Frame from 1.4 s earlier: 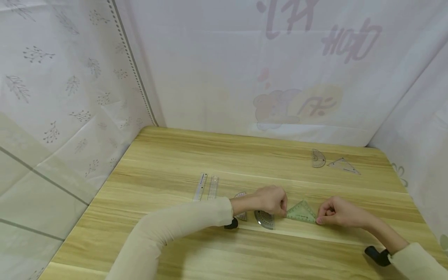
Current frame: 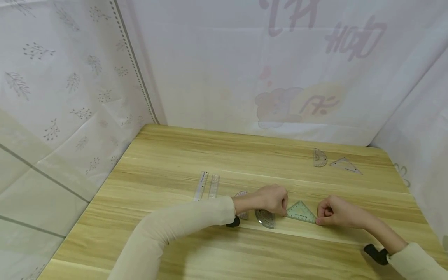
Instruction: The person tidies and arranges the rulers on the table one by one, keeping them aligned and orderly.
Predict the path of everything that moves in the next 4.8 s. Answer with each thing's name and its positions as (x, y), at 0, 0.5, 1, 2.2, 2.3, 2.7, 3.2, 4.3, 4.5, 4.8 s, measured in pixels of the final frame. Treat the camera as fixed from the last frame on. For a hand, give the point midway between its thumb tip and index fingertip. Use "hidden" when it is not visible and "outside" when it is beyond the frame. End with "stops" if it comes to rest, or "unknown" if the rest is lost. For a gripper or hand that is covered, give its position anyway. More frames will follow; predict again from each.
left hand: (280, 216) (279, 206) (282, 193) (298, 170) (299, 169) (300, 169) (305, 165) (311, 167) stops
right hand: (316, 224) (321, 203) (321, 186) (319, 160) (320, 160) (318, 158) stops

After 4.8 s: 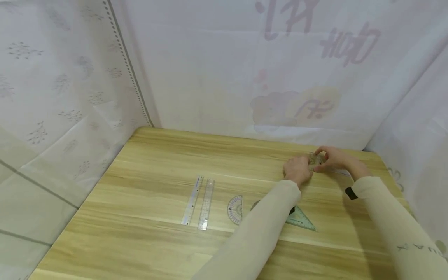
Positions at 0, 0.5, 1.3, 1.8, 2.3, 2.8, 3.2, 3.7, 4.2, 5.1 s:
right hand: (310, 162) (311, 163) (310, 163) (312, 164) (310, 163) (309, 164) (308, 165) (310, 162) (312, 157) (319, 153)

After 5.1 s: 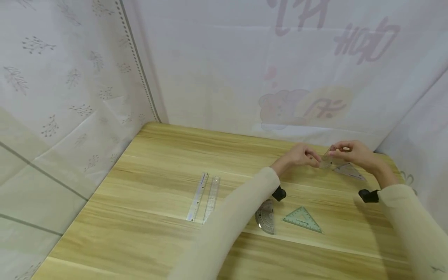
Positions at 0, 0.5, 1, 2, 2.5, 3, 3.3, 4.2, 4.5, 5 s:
clear plastic protractor: (326, 161) (322, 162) (313, 166) (291, 174) (282, 175) (272, 174) (266, 175) (254, 172) (251, 172) (248, 173)
left hand: (317, 164) (312, 166) (302, 172) (278, 179) (267, 179) (258, 177) (253, 176) (239, 171) (238, 171) (235, 171)
right hand: (327, 153) (322, 154) (313, 159) (290, 167) (280, 169) (273, 170) (268, 170) (257, 171) (255, 172) (253, 175)

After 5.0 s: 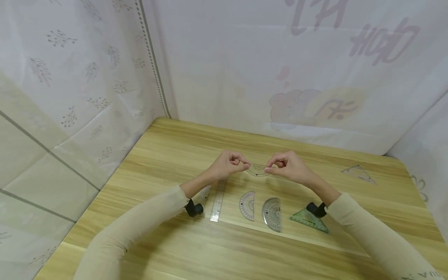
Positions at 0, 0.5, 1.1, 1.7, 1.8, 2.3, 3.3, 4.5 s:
right hand: (261, 171) (259, 173) (258, 175) (256, 180) (256, 180) (253, 181) (252, 185) (253, 188)

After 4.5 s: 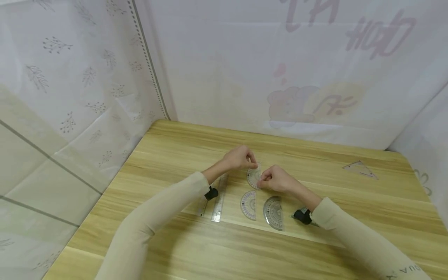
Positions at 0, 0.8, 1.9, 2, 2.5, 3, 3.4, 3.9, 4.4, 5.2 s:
left hand: (251, 167) (251, 167) (247, 161) (248, 164) (251, 171) (274, 175) (293, 172) (304, 165) (316, 164) (334, 164)
right hand: (254, 187) (254, 187) (266, 180) (268, 180) (281, 184) (299, 186) (319, 182) (336, 175) (347, 171) (355, 165)

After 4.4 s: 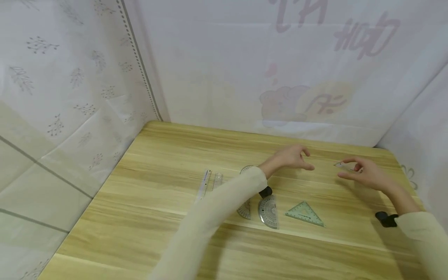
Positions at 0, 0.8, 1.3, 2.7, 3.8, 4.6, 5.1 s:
left hand: (308, 162) (325, 162) (324, 162) (325, 164) (325, 168) (330, 168) (330, 169)
right hand: (337, 168) (346, 162) (353, 163) (348, 164) (348, 167) stops

